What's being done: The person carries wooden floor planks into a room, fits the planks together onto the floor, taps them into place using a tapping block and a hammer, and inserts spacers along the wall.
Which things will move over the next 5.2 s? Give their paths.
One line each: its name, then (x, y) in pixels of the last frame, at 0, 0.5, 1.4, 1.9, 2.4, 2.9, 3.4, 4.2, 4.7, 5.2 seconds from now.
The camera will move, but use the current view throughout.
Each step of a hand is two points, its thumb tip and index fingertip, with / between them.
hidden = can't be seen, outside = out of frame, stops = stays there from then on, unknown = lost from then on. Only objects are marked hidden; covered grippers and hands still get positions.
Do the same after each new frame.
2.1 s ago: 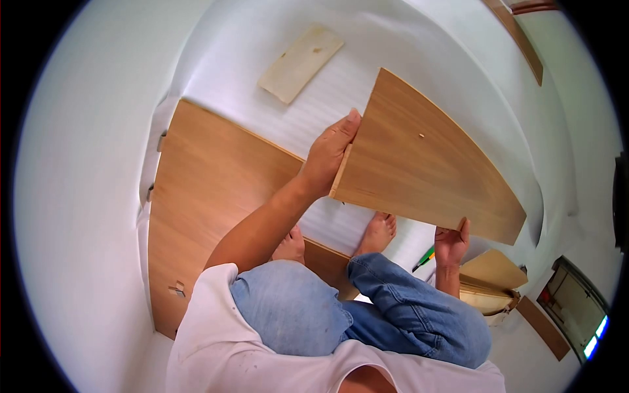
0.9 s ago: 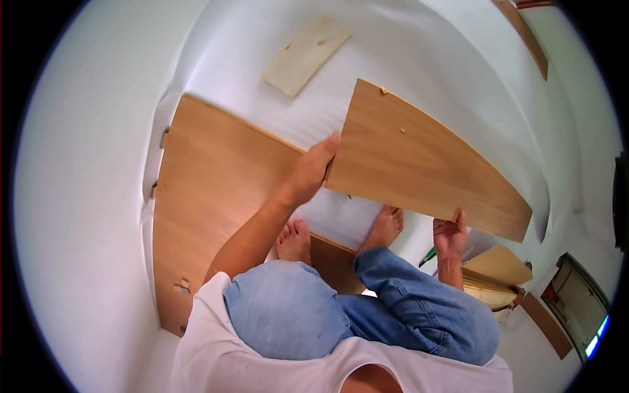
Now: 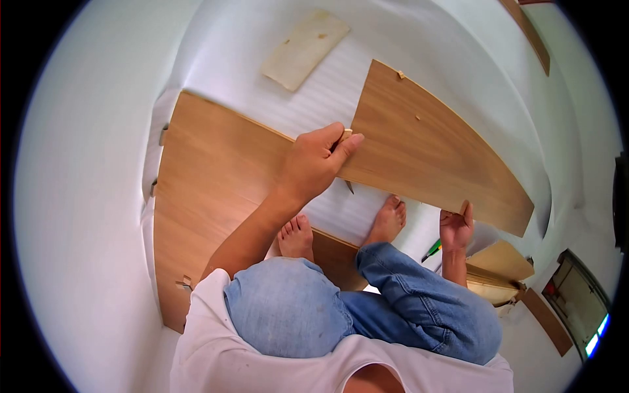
wooden floor plank: (452, 159) (449, 155) (452, 150) (453, 148) (458, 143) (476, 122) (455, 159) (446, 168) (451, 178) (467, 182)
broken plank edge strip: (347, 133) (340, 132) (346, 142) (343, 175) (349, 166) (350, 140) hidden hidden hidden hidden
left hand: (360, 138)/(340, 153) (341, 137)/(352, 156) (337, 142)/(348, 154) (345, 144)/(356, 166) (346, 130)/(365, 152) (348, 113)/(356, 128) (410, 45)/(396, 33) (411, 94)/(414, 89) (390, 114)/(382, 114) unknown
right hand: (472, 205)/(466, 193) (474, 204)/(469, 194) (480, 204)/(476, 192) (481, 202)/(477, 192) (485, 199)/(481, 190) (498, 192)/(495, 181) (476, 201)/(470, 190) (470, 200)/(462, 190) (460, 202)/(452, 192) (461, 204)/(451, 193)

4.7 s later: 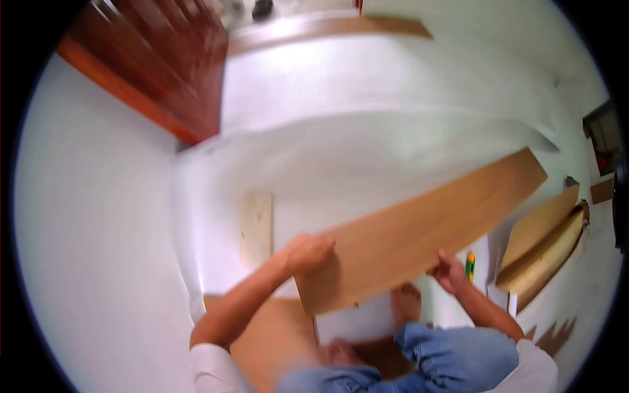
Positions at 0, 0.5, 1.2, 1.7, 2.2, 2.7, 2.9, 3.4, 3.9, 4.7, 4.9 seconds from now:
wooden floor plank: (428, 231) (442, 221) (414, 223) (414, 207) (415, 196) (415, 196) (423, 196) (420, 211) (394, 215) (372, 235) (352, 235)
white tapping block: (257, 230) (257, 230) (257, 230) (242, 258) (268, 357) (276, 362) stops
claw hammer: (356, 306) (356, 306) (356, 306) (356, 306) (366, 284) (418, 277) (449, 286) (449, 296) stops
green and yellow utility knife: (470, 267) (470, 267) (470, 267) (470, 267) (470, 267) (470, 267) (470, 267) (470, 267) (470, 267) (472, 286) (471, 295)
left hand: (326, 250)/(324, 250) outside (259, 253)/(246, 246) (253, 274)/(229, 254) (283, 361)/(254, 356) (287, 243)/(268, 237) (282, 231)/(275, 239) (285, 250)/(292, 252) (217, 242)/(219, 247) (208, 249)/(208, 253) (210, 250)/(211, 253)
right hand: (441, 249)/(430, 247) (442, 251)/(429, 249) (435, 244)/(427, 244) (417, 228)/(410, 233) (379, 282)/(381, 268) (422, 291)/(431, 282) (449, 300)/(458, 294) (471, 244)/(467, 245) (435, 241)/(431, 237) (468, 288)/(475, 275) (455, 245)/(463, 230)

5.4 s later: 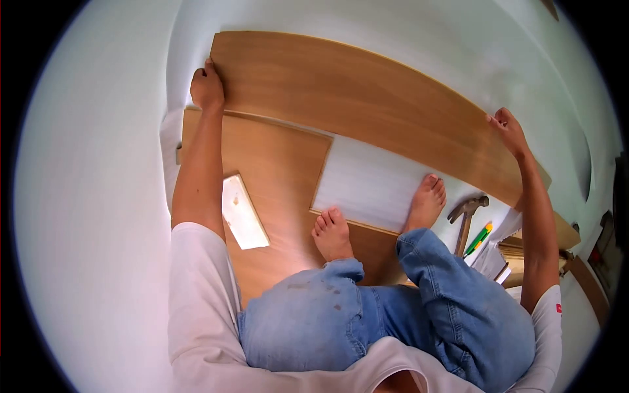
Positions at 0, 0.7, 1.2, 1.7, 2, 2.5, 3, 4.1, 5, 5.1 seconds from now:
wooden floor plank: (393, 103) (414, 128) (424, 133) (395, 121) (389, 118) (388, 117) (389, 106) (385, 104) (374, 96) (371, 97)
left hand: (210, 59)/(213, 74) (206, 70)/(204, 77) (379, 61)/(350, 63) (382, 66)/(348, 64) (371, 63)/(339, 63) (364, 59)/(332, 63) (355, 54)/(322, 61) (186, 113)/(186, 110) (186, 103)/(187, 111) (187, 104)/(187, 113)
right hand: (487, 117)/(497, 124) (480, 125)/(485, 133) (485, 130)/(489, 137) (482, 123)/(489, 137) (482, 123)/(490, 137) (481, 119)/(487, 133) (477, 116)/(484, 131) (477, 117)/(488, 133) (466, 113)/(479, 121) (435, 91)/(444, 92)

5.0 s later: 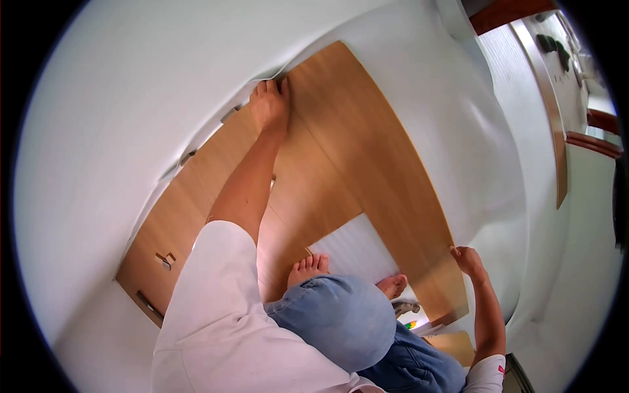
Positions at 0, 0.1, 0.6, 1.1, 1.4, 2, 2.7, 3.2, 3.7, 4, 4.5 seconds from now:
wooden floor plank: (393, 187) (392, 187) (383, 186) (383, 187) (383, 187) (375, 184) (374, 184) (376, 177) (383, 178) (381, 179) (382, 173)
left hand: (285, 80)/(275, 85) (283, 81)/(274, 86) (273, 88)/(274, 82) (275, 87)/(275, 84) (273, 86)/(274, 82) (269, 87)/(272, 81) (272, 87)/(275, 80) (279, 88)/(279, 76) (276, 87)/(276, 77) (267, 90)/(268, 86) (273, 88)/(272, 84)
right hand: (453, 244)/(456, 253) (448, 222)/(452, 225) (384, 114)/(393, 108) (382, 121)/(393, 109) (380, 122)/(392, 108) (383, 124)/(389, 113) (383, 124)/(389, 112) (358, 70)/(356, 58) (341, 50)/(340, 47) (340, 53)/(338, 47) (340, 57)/(335, 45)

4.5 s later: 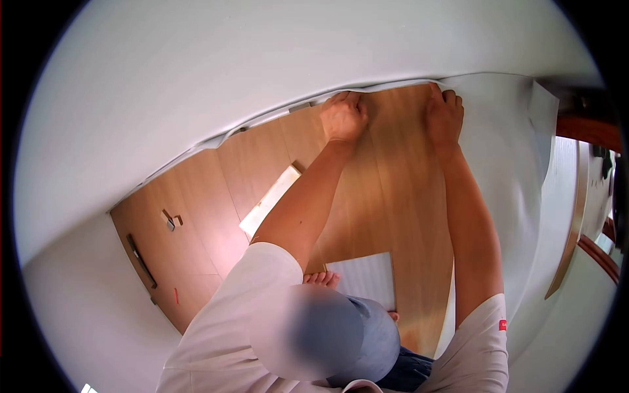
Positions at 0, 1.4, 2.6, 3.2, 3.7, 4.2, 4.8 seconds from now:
wooden floor plank: (421, 221) (405, 224) (404, 231) stops
left hand: (358, 100)/(358, 95) (362, 101)/(359, 99) (212, 220)/(193, 213) stops
right hand: (432, 99)/(432, 85) (408, 127)/(415, 107) (400, 226)/(403, 209) (399, 224)/(404, 207) (402, 222)/(408, 204) (399, 226)/(404, 207) (420, 252)/(421, 238)

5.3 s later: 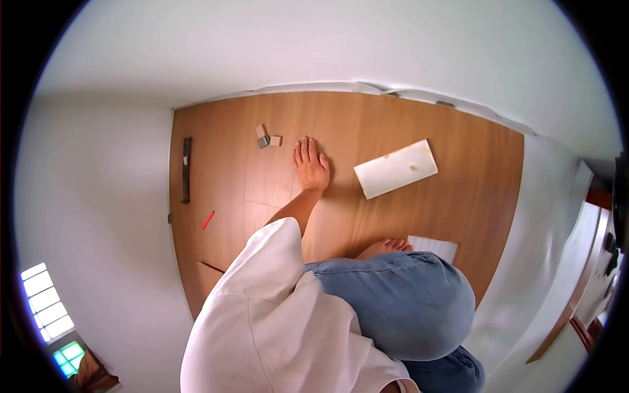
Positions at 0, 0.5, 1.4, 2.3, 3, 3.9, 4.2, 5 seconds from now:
white tapping block: (396, 169) (396, 169) (436, 194) (449, 230) (442, 234) stops
claw hammer: hidden hidden (386, 344) (466, 276) (459, 267) stops
small wooden spacer: (275, 141) (275, 141) (275, 141) (275, 141) (277, 140) (335, 92) (343, 91) (345, 94)
left hand: (322, 155)/(311, 139) (318, 152)/(309, 137) (401, 236)/(415, 206) (432, 252)/(464, 240) (287, 143)/(282, 136) (345, 93)/(333, 90) (357, 90)/(344, 91) (357, 91)/(347, 94)
right hand: (442, 311)/(441, 309) (439, 295)/(429, 295) (401, 309)/(398, 305) (462, 265)/(466, 264) (448, 265)/(457, 258) (452, 264)/(459, 254) stops

